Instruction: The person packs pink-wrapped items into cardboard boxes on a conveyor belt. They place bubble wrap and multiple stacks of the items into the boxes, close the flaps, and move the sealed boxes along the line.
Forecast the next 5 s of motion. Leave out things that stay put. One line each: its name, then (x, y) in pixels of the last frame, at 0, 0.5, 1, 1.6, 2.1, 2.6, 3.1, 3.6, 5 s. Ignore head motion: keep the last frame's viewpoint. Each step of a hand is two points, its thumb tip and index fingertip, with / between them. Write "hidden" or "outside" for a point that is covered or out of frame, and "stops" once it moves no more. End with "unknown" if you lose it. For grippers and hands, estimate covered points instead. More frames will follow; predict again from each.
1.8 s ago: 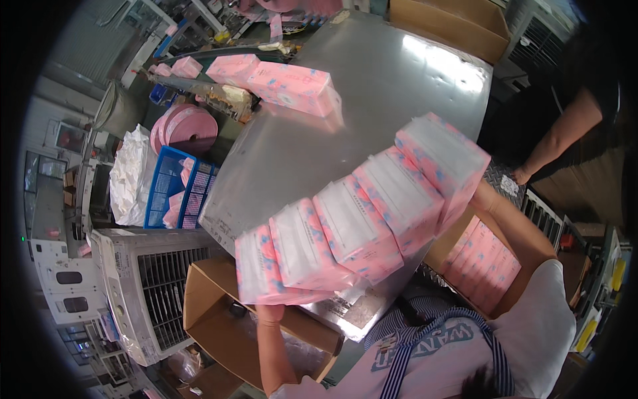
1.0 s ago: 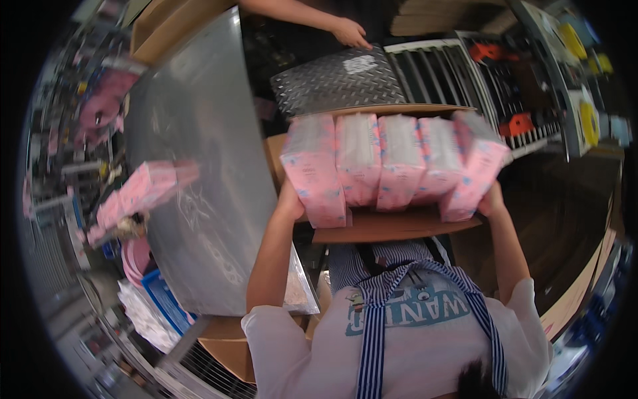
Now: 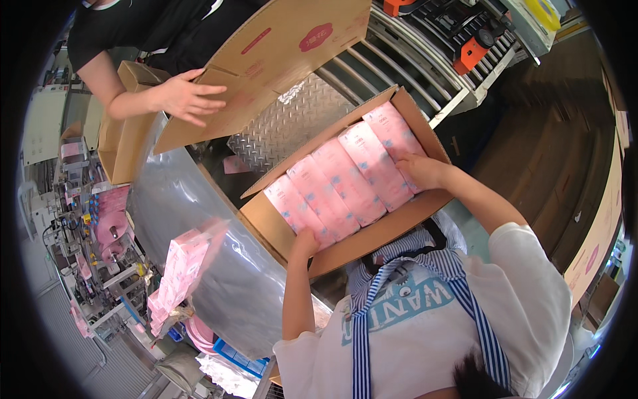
row of five pink tissue packs: (346, 182) (355, 156) (355, 156) hidden hidden hidden hidden hidden hidden
cardboard box: (347, 186) (352, 161) (351, 157) (361, 159) (391, 61) (421, 34) (439, 20) (447, 11) hidden
cardboard box: hidden hidden hidden hidden hidden hidden hidden (588, 240) (569, 203)
left hand: (314, 238)/(312, 236) (273, 235)/(249, 234) (329, 201)/(312, 188) (316, 207)/(307, 204) (342, 97)/(318, 102) (385, 49)/(353, 52) (413, 118)/(400, 107) (336, 210)/(339, 214) (497, 225)/(507, 222)
right hand: (411, 172)/(395, 162) (412, 101)/(412, 91) (423, 178)/(413, 155) (393, 121)/(397, 108) (412, 13)/(411, 8) (425, 46)/(425, 31) (443, 42)/(441, 24) (426, 158)/(424, 152) (586, 302)/(591, 300)

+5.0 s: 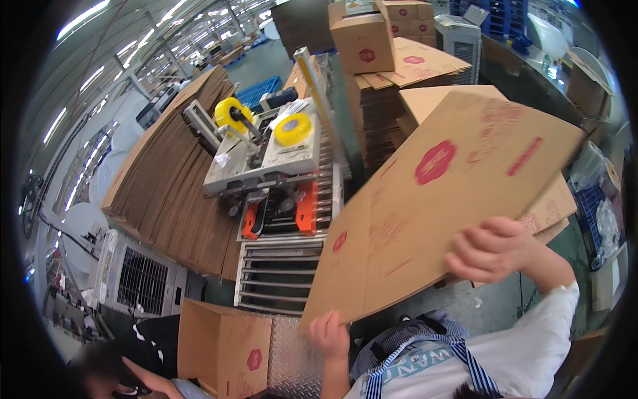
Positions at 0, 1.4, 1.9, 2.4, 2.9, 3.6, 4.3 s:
cardboard box: (434, 204) (276, 343) (276, 345) (282, 359) (273, 325) (304, 333) (275, 371)
left hand: (337, 319)/(337, 312) (253, 379)/(249, 380) (278, 373)/(274, 370) (274, 398)/outside (274, 382)/(278, 378) (292, 396)/(297, 391) outside
right hand: (464, 258)/(457, 253) (297, 308)/(300, 299) (277, 323)/(264, 316) (275, 278)/(282, 281) (263, 268)/(273, 269) (292, 264)/(288, 259) (256, 322)/(235, 317)

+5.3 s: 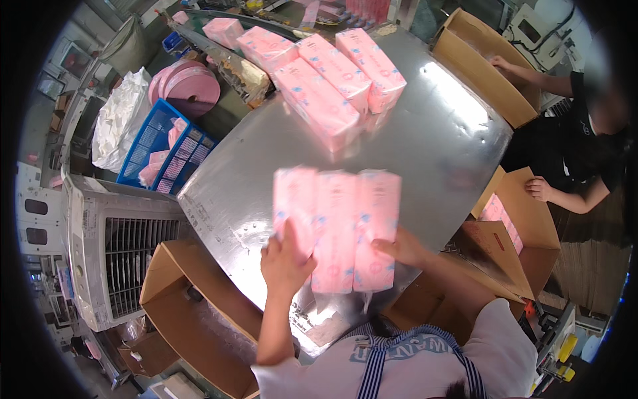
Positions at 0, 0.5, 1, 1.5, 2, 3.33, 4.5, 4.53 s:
cardboard box: (439, 299) (439, 299) (439, 299) (439, 299) (439, 299) (439, 299) (442, 316) (443, 314)
row of pink tissue packs: (336, 229) (280, 270) (284, 271) (300, 262) (343, 301) (423, 302) (440, 301) (440, 301)
pink tissue pack: (317, 102) (329, 136) (355, 228) (357, 227) (403, 292) (449, 317) hidden hidden
pink tissue pack: (269, 50) (269, 50) (316, 110) (381, 206) (467, 312) (471, 328) hidden hidden
left hand: (309, 263)/(284, 225) (253, 291)/(243, 281) (253, 289)/(245, 278) (246, 283)/(249, 271) (268, 279)/(288, 275) (408, 321)/(414, 300) (264, 329)/(260, 326) (262, 330)/(259, 327)
right hand: (374, 247)/(375, 226) (347, 169)/(354, 127) (367, 148)/(373, 124) (397, 213)/(396, 199) (464, 291)/(445, 285) (425, 332)/(443, 319) (437, 303)/(433, 299) (438, 303)/(435, 299)

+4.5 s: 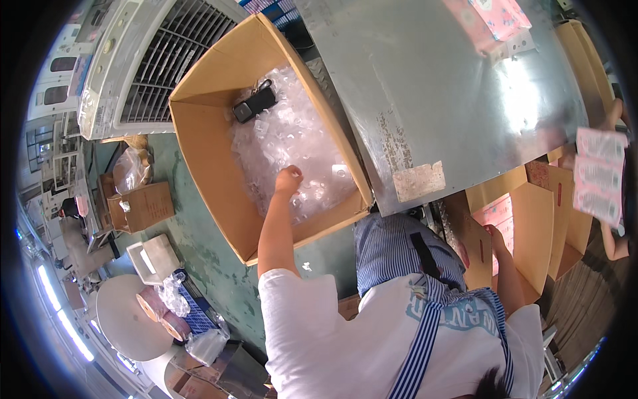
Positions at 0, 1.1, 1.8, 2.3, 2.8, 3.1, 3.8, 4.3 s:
cardboard box: (503, 234) (512, 245) stops
small clear plastic piece: (296, 174) (296, 109) (411, 145) (474, 174) hidden hidden hidden hidden
pink tissue pack: hidden hidden (584, 75) (584, 75) (584, 75) (572, 57) (572, 99) (596, 139)
pink tissue pack: hidden hidden hidden outside outside outside (544, 14) (554, 102)
left hand: (303, 180)/(299, 176) (312, 108)/(298, 99) (279, 160)/(279, 160) (464, 171)/(466, 161) (474, 119)/(477, 104) (531, 61)/(529, 51) (526, 59)/(522, 48) (505, 126)/(499, 95)
right hand: (483, 233)/(481, 228) (456, 269)/(456, 265) (484, 265)/(482, 263) (502, 207)/(503, 196) (453, 229)/(450, 227) (532, 172)/(533, 168) (519, 144)/(546, 132) (537, 140)/(537, 127)

